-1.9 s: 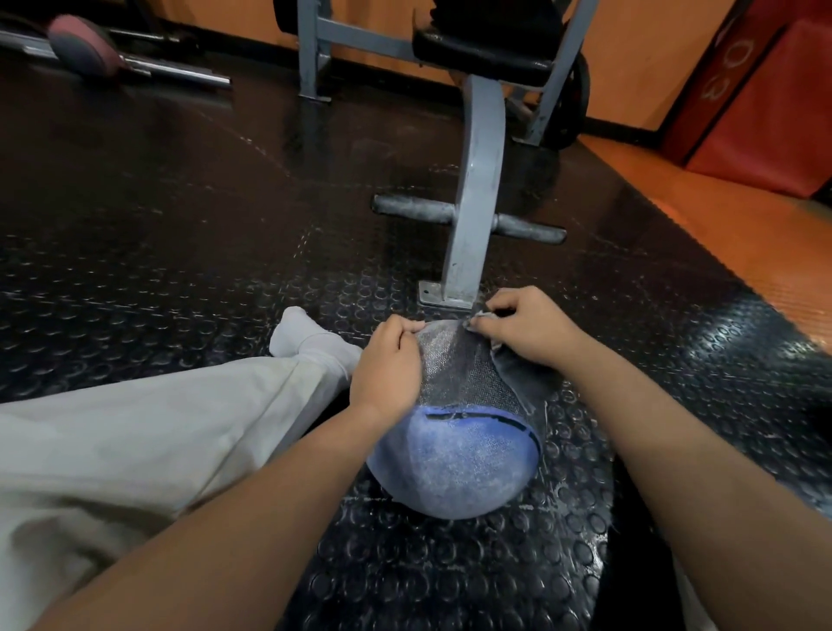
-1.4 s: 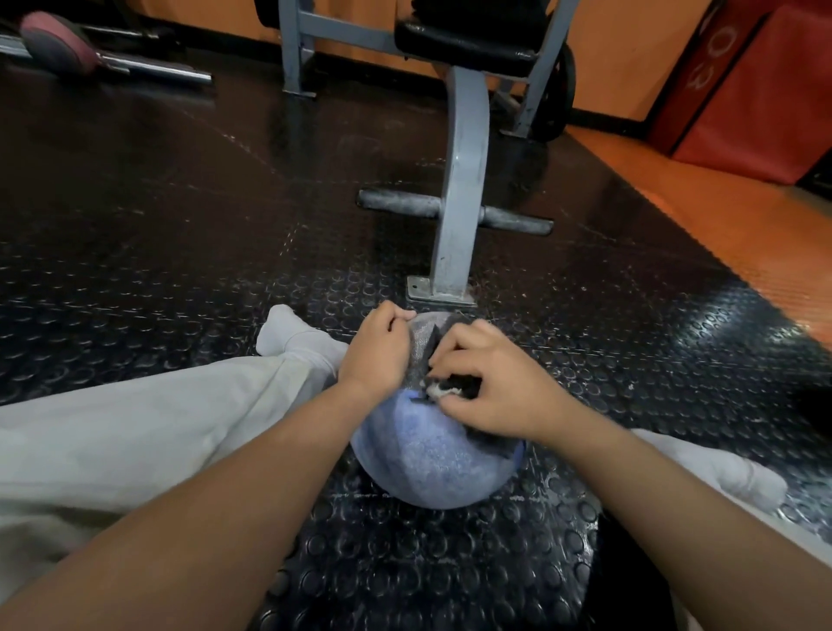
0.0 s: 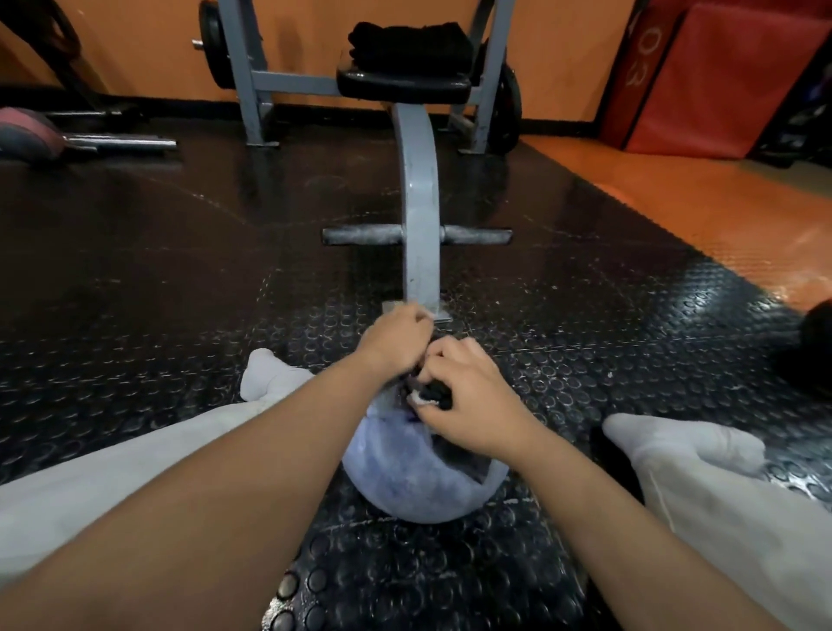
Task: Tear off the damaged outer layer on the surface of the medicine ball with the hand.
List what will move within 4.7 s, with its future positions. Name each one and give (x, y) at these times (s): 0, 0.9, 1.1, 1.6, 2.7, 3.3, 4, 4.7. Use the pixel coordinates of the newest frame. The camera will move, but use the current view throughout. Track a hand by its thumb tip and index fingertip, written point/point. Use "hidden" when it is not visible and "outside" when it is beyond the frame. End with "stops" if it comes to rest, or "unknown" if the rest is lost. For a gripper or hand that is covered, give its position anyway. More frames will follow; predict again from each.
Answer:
blue and gray medicine ball: (422, 436) (424, 426) (424, 427) (425, 454) (424, 446) (414, 450) (402, 458) (408, 449)
dark gray cloth: (452, 429) (488, 416) (520, 460) (452, 375) (479, 400) (494, 411) (399, 438) (424, 437)
left hand: (419, 323)/(429, 326) (435, 328)/(436, 335) (422, 330)/(424, 335) (418, 366)/(419, 353) (424, 343)/(442, 348) (439, 347)/(452, 354) (424, 350)/(440, 357) (416, 347)/(433, 347)
right hand: (412, 397)/(418, 388) (458, 391)/(463, 393) (504, 397)/(508, 412) (422, 323)/(428, 325) (445, 348)/(449, 343) (453, 353)/(445, 353) (387, 442)/(377, 432) (405, 431)/(399, 422)

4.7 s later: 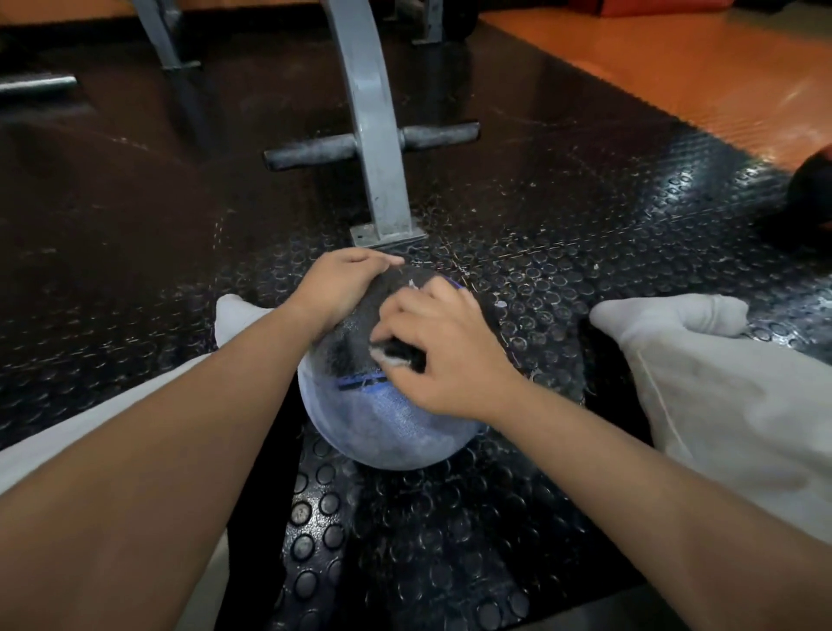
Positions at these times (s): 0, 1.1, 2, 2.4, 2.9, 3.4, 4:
blue and gray medicine ball: (394, 371) (395, 357) (410, 395) (417, 398) (417, 398) (419, 395) (432, 392)
dark gray cloth: (403, 354) (476, 351) (415, 296) (479, 337) (469, 330) (469, 323) (494, 328)
left hand: (385, 263)/(404, 261) (368, 252)/(387, 255) (343, 293)/(361, 277) (369, 295)/(390, 278) (357, 298)/(386, 283) (351, 299)/(380, 283) (365, 304)/(403, 288)
right hand: (381, 351)/(375, 344) (458, 324)/(458, 324) (385, 292)/(390, 296) (411, 277)/(422, 293) (398, 274)/(414, 289) (393, 273)/(408, 288) (420, 268)/(421, 285)

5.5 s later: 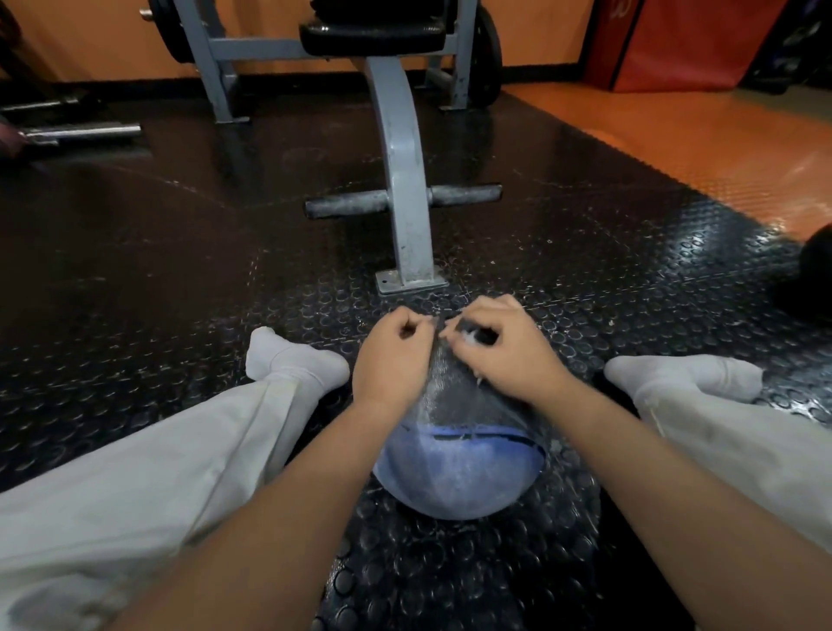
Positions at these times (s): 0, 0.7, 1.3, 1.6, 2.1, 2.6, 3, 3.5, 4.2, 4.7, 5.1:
blue and gray medicine ball: (458, 422) (461, 415) (456, 413) (448, 418) (463, 411) (463, 411) (457, 414) (459, 412) (462, 407) (485, 405) (473, 409)
dark gray cloth: (501, 393) (511, 381) (515, 396) (498, 411) (519, 384) (524, 374) (514, 378) (516, 382) (519, 398) (530, 395) (527, 425)
left hand: (430, 316)/(435, 339) (427, 311)/(429, 332) (419, 314)/(444, 305) (412, 319)/(437, 309) (426, 310)/(447, 306) (421, 313)/(441, 313) (413, 323)/(430, 318) (422, 312)/(436, 322) (452, 300)/(452, 316) (477, 298)/(489, 290) (452, 310)/(478, 303)
right hand: (443, 331)/(443, 339) (459, 307)/(458, 318) (463, 314)/(461, 330) (435, 363)/(432, 365) (457, 321)/(476, 337) (466, 304)/(490, 321) (447, 314)/(470, 333) (453, 311)/(472, 331) (469, 325)/(480, 351) (496, 369)/(497, 366) (471, 373)/(473, 374)

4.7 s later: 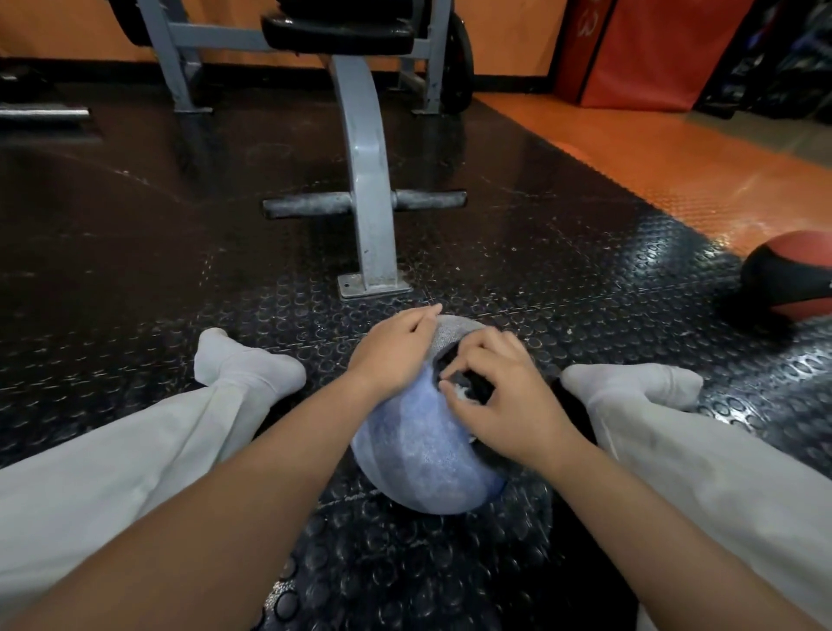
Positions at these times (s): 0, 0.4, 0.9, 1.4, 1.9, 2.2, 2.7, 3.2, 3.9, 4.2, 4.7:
blue and gray medicine ball: (438, 418) (426, 423) (424, 424) (423, 424) (425, 423) (441, 415) (434, 417) (433, 420) (429, 428) (438, 419) (436, 421)
dark gray cloth: (480, 410) (475, 441) (478, 440) (457, 441) (468, 440) (496, 405) (504, 405) (492, 410) (469, 436) (489, 406) (482, 403)
left hand: (433, 308)/(446, 300) (407, 320)/(433, 313) (405, 323)/(433, 314) (395, 323)/(421, 317) (389, 325)/(416, 315) (400, 320)/(421, 309) (395, 328)/(414, 313) (396, 331)/(415, 314) (389, 343)/(410, 324) (389, 336)/(410, 319) (386, 337)/(408, 321)
right hand: (447, 382)/(449, 379) (420, 387)/(423, 388) (423, 385)/(424, 385) (394, 364)/(389, 370) (404, 370)/(402, 376) (457, 318)/(474, 338) (450, 323)/(464, 346) (444, 330)/(454, 347) (396, 380)/(401, 391) (425, 334)/(431, 345) (421, 341)/(424, 354)

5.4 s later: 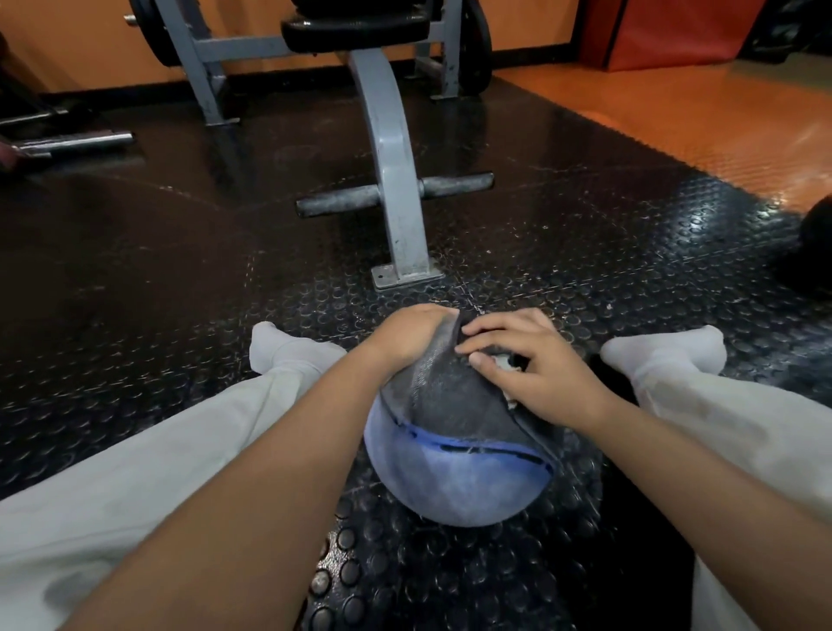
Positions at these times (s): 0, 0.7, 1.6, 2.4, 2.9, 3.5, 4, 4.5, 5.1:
blue and gray medicine ball: (460, 420) (460, 427) (458, 430) (449, 431) (451, 427) (443, 426) (466, 424) (451, 424) (439, 430)
dark gray cloth: (514, 390) (522, 413) (517, 400) (477, 366) (488, 416) (477, 409) (505, 395) (501, 397) (471, 413)
left hand: (447, 308)/(462, 315) (426, 310)/(450, 313) (416, 318)/(437, 322) (410, 324)/(429, 326) (409, 317)/(419, 326) (376, 335)/(389, 348) (398, 331)/(410, 346) (372, 338)/(385, 352) (400, 324)/(412, 340)
right hand: (466, 352)/(454, 347) (461, 323)/(462, 335) (442, 325)/(457, 344) (410, 407)/(389, 398) (466, 321)/(460, 322) (455, 318)/(464, 320) (472, 312)/(472, 326) (484, 319)/(488, 330) (444, 323)/(453, 315)

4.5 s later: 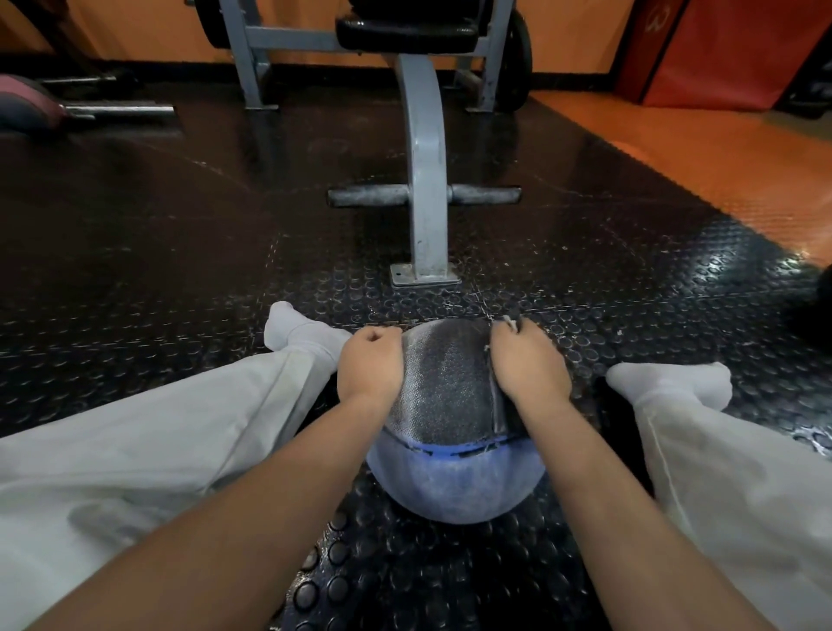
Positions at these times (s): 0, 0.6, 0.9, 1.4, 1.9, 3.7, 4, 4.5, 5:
blue and gray medicine ball: (455, 420) (443, 425) (441, 428) (430, 428) (440, 428) (434, 434) (434, 433) (451, 444) (461, 439)
dark gray cloth: (507, 401) (477, 411) (516, 403) (446, 401) (517, 397) (526, 440) (529, 448) (506, 447) (495, 450)
left hand: (390, 328)/(401, 343) (418, 317)/(428, 334) (394, 320)/(411, 320) (379, 328)/(388, 351) (385, 323)/(400, 337) (362, 384)/(397, 399) (360, 342)/(397, 367) (414, 332)/(425, 363) (425, 335)/(441, 323)
right hand: (501, 323)/(502, 335) (463, 321)/(471, 316) (497, 338)/(495, 352) (397, 319)/(409, 320) (502, 339)/(491, 360) (511, 367)/(498, 379) (519, 379)/(501, 386) (498, 347)/(495, 339) (482, 356)/(467, 339)

